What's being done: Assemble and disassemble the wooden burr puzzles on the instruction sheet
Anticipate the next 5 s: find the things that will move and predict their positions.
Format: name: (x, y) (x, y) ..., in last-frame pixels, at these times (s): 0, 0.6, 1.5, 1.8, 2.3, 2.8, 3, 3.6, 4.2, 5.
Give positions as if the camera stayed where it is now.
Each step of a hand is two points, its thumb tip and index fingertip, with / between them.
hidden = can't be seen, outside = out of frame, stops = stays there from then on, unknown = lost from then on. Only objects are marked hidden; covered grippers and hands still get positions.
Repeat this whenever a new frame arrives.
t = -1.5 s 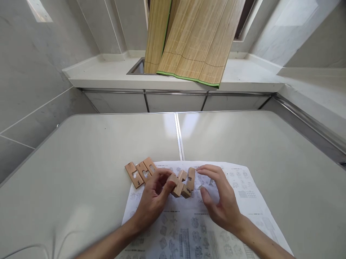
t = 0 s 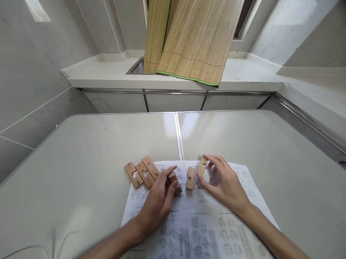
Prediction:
light notched wooden bar: (190, 178) (190, 178) (182, 181) (179, 190) (180, 191) (162, 166) (163, 163) (165, 168) (163, 168) (161, 166)
light notched wooden bar: (202, 168) (195, 177) (188, 182) (185, 188) (186, 190) (167, 163) (169, 161) (171, 166) (168, 165) (167, 163)
light notched wooden bar: (175, 183) (177, 184) (176, 185) (174, 195) (173, 194) (156, 169) (157, 167) (161, 172) (159, 173) (156, 170)
left hand: (174, 181)/(176, 168) (176, 182)/(179, 170) (189, 200)/(183, 169) (190, 204)/(187, 173) (191, 204)/(185, 175) (173, 172)/(164, 153) (173, 169)/(165, 151) (174, 170)/(170, 157) (170, 174)/(166, 156) (134, 161)/(138, 153)
right hand: (201, 174)/(202, 158) (197, 185)/(193, 165) (194, 190)/(186, 170) (193, 198)/(183, 174) (193, 203)/(184, 175) (189, 204)/(182, 173) (189, 203)/(182, 174) (190, 203)/(181, 176) stops

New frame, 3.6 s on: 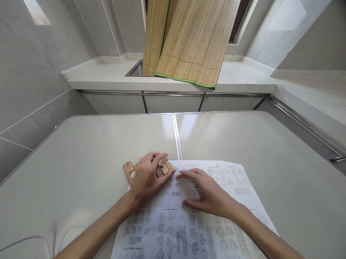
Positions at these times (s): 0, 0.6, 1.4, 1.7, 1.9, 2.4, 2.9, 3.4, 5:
left hand: (172, 169)/(168, 156) (168, 173)/(164, 156) (133, 161)/(137, 153) (135, 162)/(137, 154) (134, 162)/(137, 154) (134, 161)/(137, 154) (133, 161)/(137, 154) (149, 160)/(157, 158) unknown
right hand: (187, 201)/(179, 175) (187, 200)/(178, 176) (186, 199)/(178, 177) (187, 199)/(179, 179) (187, 198)/(178, 178) (187, 196)/(179, 178) (188, 193)/(179, 178) stops

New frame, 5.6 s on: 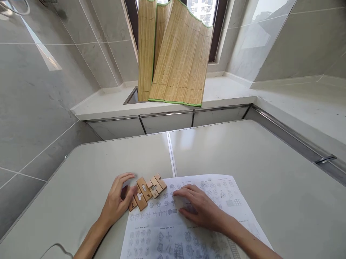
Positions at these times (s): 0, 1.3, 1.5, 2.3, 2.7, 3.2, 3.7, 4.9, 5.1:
flat brown slotted wooden piece: (132, 202) (132, 199) (131, 197) (132, 195) (131, 195) (133, 198) (132, 201) (137, 218) (149, 227)
flat brown slotted wooden piece: (139, 197) (139, 194) (137, 192) (138, 190) (137, 188) (138, 192) (138, 193) (147, 211) (158, 221)
flat brown wooden piece marked 2: (144, 189) (144, 188) (142, 185) (141, 179) (142, 182) (142, 183) (143, 185) (153, 201) (165, 212)
left hand: (133, 187)/(135, 178) (147, 197)/(142, 179) (146, 195)/(139, 178) (148, 192)/(138, 171) (146, 190)/(139, 175) (147, 191)/(140, 176) (148, 192)/(141, 177) (156, 211)/(149, 186) (170, 230)/(163, 196)

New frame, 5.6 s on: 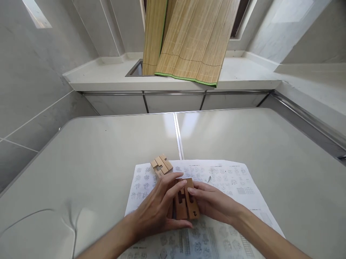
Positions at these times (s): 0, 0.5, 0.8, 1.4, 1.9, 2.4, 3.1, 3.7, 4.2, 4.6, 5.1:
flat brown slotted wooden piece: hidden hidden hidden (170, 193) (174, 195) (182, 206) (186, 199) (190, 205) (190, 205) (184, 204) (181, 198)
flat brown slotted wooden piece: (181, 204) (194, 186) (195, 184) (196, 182) (192, 180) stops
flat brown wooden piece marked 2: (191, 199) (204, 184) (203, 180) (206, 181) (203, 181) (214, 177) (199, 192) (202, 196) (199, 195) (193, 232) (189, 244)
left hand: (190, 229)/(187, 183) (191, 227)/(189, 184) (185, 208)/(188, 190) (174, 193)/(170, 192) (175, 196)/(169, 198) (179, 206)/(174, 215) (182, 206)/(185, 211) (184, 212)/(186, 216) (184, 212)/(188, 218) (184, 210)/(187, 216) (178, 198)/(180, 205)
right hand: (188, 189)/(176, 186) (196, 179)/(187, 175) (192, 180)/(190, 179) (194, 180)/(193, 179) (195, 179)/(191, 179) (211, 163)/(200, 166) (203, 181)/(185, 170) (205, 190)/(188, 171) (202, 197)/(191, 170) (192, 205)/(184, 180) (194, 200)/(199, 203)

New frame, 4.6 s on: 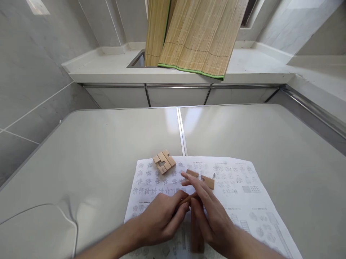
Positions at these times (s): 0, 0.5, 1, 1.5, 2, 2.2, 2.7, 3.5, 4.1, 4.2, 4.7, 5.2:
flat brown slotted wooden piece: (187, 201) (184, 194) (178, 179) (178, 179) (178, 178) (178, 182) (185, 188) (187, 191) (186, 194) (186, 194) (186, 194) (187, 192)
flat brown wooden piece marked 2: (197, 230) (193, 242) (193, 244) (190, 230) (191, 196) (201, 184) (202, 184) (196, 188) (191, 192) stops
left hand: (187, 206)/(190, 212) (181, 194)/(183, 201) (173, 181)/(177, 185) (174, 180)/(178, 183) (171, 182)/(177, 184) (173, 187)/(178, 187) (182, 192)/(186, 195) (185, 197)/(190, 199) (185, 199)/(185, 205) (184, 199)/(185, 205) (185, 201)/(186, 208) (185, 197)/(185, 207)
right hand: (195, 202)/(188, 176) (198, 197)/(203, 200) outside/(196, 238) (182, 242)/(190, 225) (190, 197)/(199, 207) (201, 177)/(196, 188) (207, 176)/(188, 165) (191, 207)/(192, 168) (191, 202)/(183, 174) (192, 202)/(183, 174) (192, 203)/(182, 175) (193, 201)/(181, 177)

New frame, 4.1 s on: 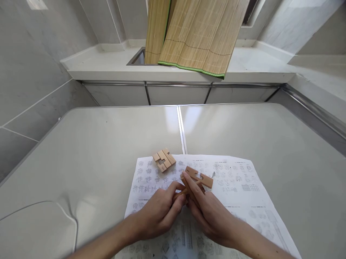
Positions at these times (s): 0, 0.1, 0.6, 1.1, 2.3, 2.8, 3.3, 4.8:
flat brown slotted wooden piece: (185, 192) (185, 192) (185, 192) (186, 190) (172, 173) (174, 174) (176, 175) (183, 185)
flat brown slotted wooden piece: (200, 177) (200, 177) (200, 177) (200, 177) (200, 177) (191, 179) (203, 174) (194, 185)
flat brown wooden piece marked 2: (191, 190) (191, 190) (189, 190) (188, 190) (171, 170) (174, 170) (177, 170) (178, 177)
left hand: (184, 197)/(184, 203) (184, 197)/(184, 202) (185, 199)/(186, 206) (184, 195)/(185, 205) (171, 173)/(175, 183) (172, 175)/(180, 180) (174, 177)/(183, 183) (182, 188)/(192, 192)
right hand: (191, 200)/(183, 172) (191, 200)/(183, 172) (192, 200)/(182, 173) (192, 199)/(181, 175) (197, 179)/(195, 172) (193, 182)/(195, 179) (204, 169)/(199, 175) (202, 184)/(189, 176)

